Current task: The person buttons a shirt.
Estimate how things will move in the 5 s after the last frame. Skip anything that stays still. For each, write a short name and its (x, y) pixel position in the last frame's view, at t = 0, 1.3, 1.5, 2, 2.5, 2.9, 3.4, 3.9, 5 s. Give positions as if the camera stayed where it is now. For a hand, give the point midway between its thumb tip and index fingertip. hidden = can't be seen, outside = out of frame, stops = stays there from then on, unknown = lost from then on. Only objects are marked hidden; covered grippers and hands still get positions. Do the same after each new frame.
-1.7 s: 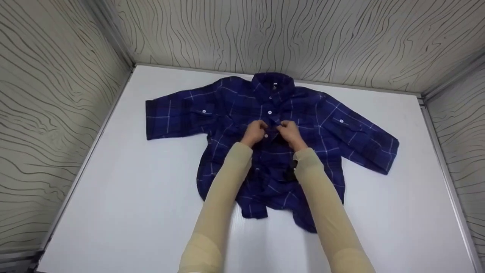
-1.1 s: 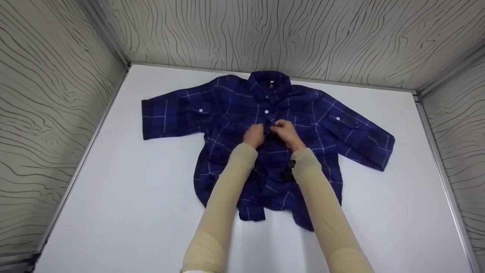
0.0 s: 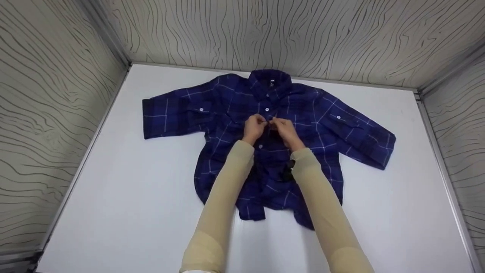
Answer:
left hand: (271, 128) (260, 141) (256, 158) (254, 167) (259, 149) (263, 148) (267, 150) (267, 149) (271, 146)
right hand: (276, 128) (277, 140) (281, 155) (281, 168) (283, 151) (279, 143) (279, 144) (277, 149) (275, 147)

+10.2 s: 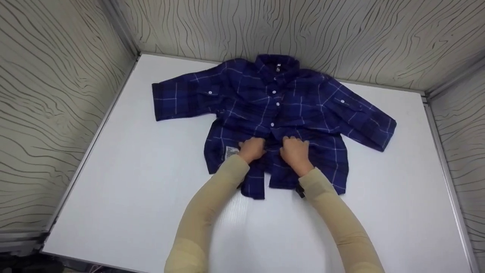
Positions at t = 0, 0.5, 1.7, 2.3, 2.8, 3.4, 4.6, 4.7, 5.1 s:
left hand: (270, 156) (266, 164) (272, 144) (272, 152) (273, 151) (276, 147) (274, 141) (276, 138) (277, 130)
right hand: (290, 151) (301, 156) (287, 143) (277, 148) (279, 146) (277, 148) (282, 152) (287, 151) (291, 143)

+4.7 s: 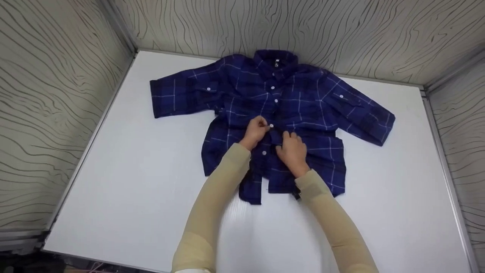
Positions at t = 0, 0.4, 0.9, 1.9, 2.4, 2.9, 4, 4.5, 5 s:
left hand: (274, 134) (276, 125) (276, 125) (274, 151) (275, 146) stops
right hand: (287, 147) (289, 139) (294, 137) (279, 149) stops

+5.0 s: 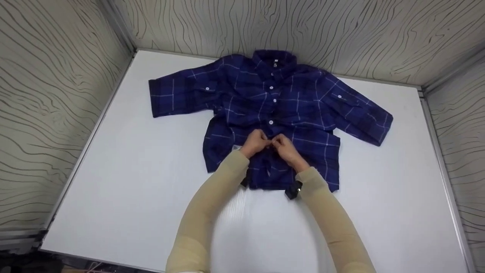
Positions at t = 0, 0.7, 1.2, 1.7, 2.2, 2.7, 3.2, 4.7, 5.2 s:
left hand: (274, 147) (272, 150) (269, 148) (267, 146) (263, 162) (251, 150) (213, 157) (208, 158) (225, 122)
right hand: (278, 147) (278, 147) (278, 147) (277, 147) (281, 158) (286, 164) unknown

